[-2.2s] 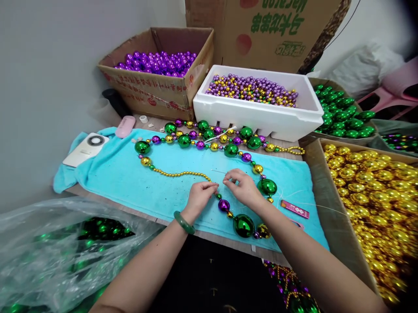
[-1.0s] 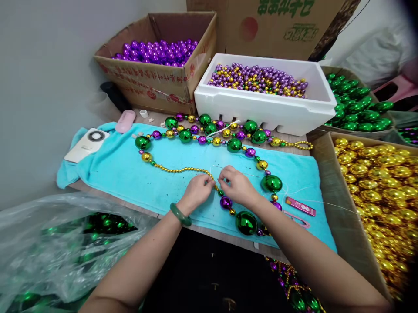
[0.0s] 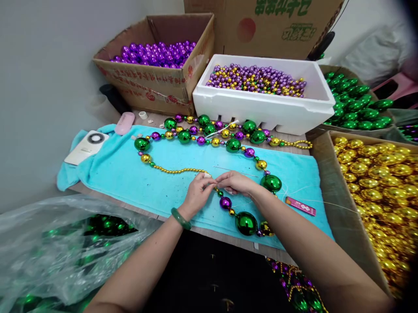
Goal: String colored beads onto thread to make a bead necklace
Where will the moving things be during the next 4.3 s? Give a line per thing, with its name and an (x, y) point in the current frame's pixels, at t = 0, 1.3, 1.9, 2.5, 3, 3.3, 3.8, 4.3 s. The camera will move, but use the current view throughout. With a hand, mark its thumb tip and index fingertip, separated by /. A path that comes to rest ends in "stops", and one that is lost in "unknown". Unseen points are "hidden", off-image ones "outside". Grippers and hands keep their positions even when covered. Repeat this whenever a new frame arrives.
green, purple and gold bead necklace: (225, 203) (222, 200) (222, 202) (222, 195) (281, 157) (245, 188) (272, 196) (253, 201)
left hand: (215, 184)/(219, 185) (208, 176)/(207, 178) (214, 179)/(214, 183) (211, 166)/(216, 165) (203, 149)/(205, 147) (223, 165)/(227, 145) (270, 191)/(266, 180) (253, 186)/(247, 185)
right hand: (218, 186)/(215, 186) (224, 172)/(228, 174) (218, 169)/(225, 172) (214, 174)/(218, 176) (324, 91)/(318, 107) (247, 149)/(251, 157) (268, 159)/(273, 165) (310, 201)/(306, 199)

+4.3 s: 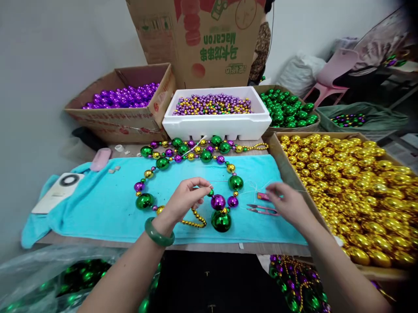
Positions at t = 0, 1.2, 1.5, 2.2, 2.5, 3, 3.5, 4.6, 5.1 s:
green, purple and gold bead necklace: (217, 202) (218, 212) (219, 213) (221, 212) (223, 214) (222, 216) (226, 219) (226, 209) (223, 210)
pink thread snips: (263, 210) (227, 195) (225, 195) (225, 196) (227, 198) (258, 209) (255, 205) stops
pink lighter: (263, 197) (263, 197) (263, 197) (263, 197) (263, 197) (263, 197) hidden (234, 180) (224, 185)
left hand: (214, 189)/(212, 190) (214, 187)/(213, 191) (215, 186)/(214, 190) (217, 187)/(216, 191) (221, 188)/(219, 192) (220, 188)/(219, 193) (225, 190)/(226, 195) (218, 193)/(219, 179) (217, 193)/(218, 178)
right hand: (268, 192)/(266, 191) (223, 197)/(217, 196) (220, 197)/(214, 198) (221, 198)/(214, 199) (223, 198)/(216, 200) (256, 203)/(254, 198) (247, 201)/(246, 204) (235, 174)/(232, 193) (220, 180)/(224, 194)

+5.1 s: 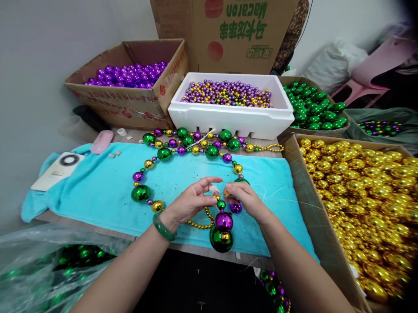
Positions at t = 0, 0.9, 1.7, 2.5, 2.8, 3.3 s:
green, purple and gold bead necklace: (223, 221) (225, 224) (225, 222) (232, 217) (228, 218) (246, 206)
pink lighter: (229, 193) (229, 194) (268, 199) (270, 195) stops
left hand: (219, 201)/(222, 181) (221, 202)/(225, 181) (217, 203)/(219, 179) (213, 211)/(218, 200) (210, 211)/(212, 209) (210, 216)/(207, 211)
right hand: (225, 185)/(227, 200) (225, 190)/(235, 204) (253, 196)/(256, 191) (217, 217)/(219, 210) (216, 217)/(217, 210) (241, 191)/(230, 182)

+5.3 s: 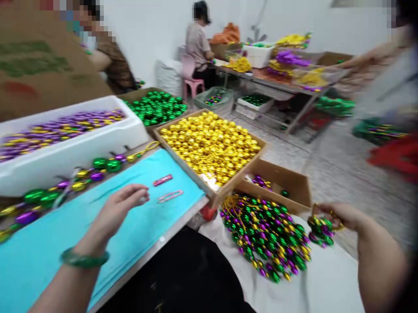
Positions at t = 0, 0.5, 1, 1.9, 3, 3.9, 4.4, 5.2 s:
long beading needle: (123, 205) (123, 205) (123, 205) (123, 205) (119, 191) (126, 214) (127, 220) (126, 220)
thin white thread: hidden (175, 164) (170, 170) (163, 179) (123, 180) (106, 187) (91, 199) (91, 199)
left hand: (149, 191)/(148, 190) (97, 221)/(101, 223) (115, 232)/(118, 233) (62, 205)/(64, 210) (100, 203)/(106, 202) (100, 203)/(105, 195) (101, 210)/(109, 201) (101, 211)/(108, 202)

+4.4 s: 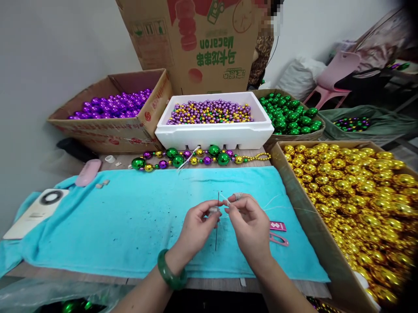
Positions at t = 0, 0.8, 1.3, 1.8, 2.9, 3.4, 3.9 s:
long beading needle: (217, 221) (217, 221) (217, 221) (219, 210) (204, 181) (206, 186) hidden
thin white thread: (226, 202) (227, 202) (228, 203) (225, 199) hidden (263, 187) (263, 187)
left hand: (222, 213)/(225, 204) (223, 215)/(225, 205) (225, 215)/(225, 204) (221, 215)/(227, 206) (197, 185)/(202, 183) (200, 190)/(201, 188) (236, 172)/(231, 168)
right hand: (229, 206)/(229, 212) (230, 207)/(230, 213) (231, 208)/(231, 214) (229, 204)/(225, 207) (327, 161)/(321, 153) (320, 183)/(332, 164) (317, 184)/(315, 169)

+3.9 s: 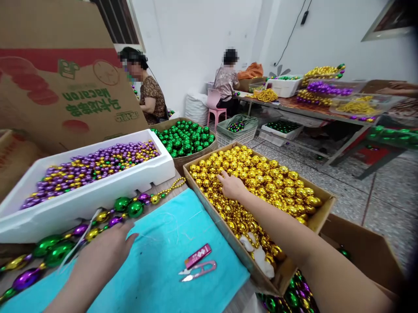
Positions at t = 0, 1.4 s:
left hand: (141, 227)/(140, 221) (201, 192)/(206, 179)
right hand: (221, 189)/(216, 177) (234, 175)/(236, 171)

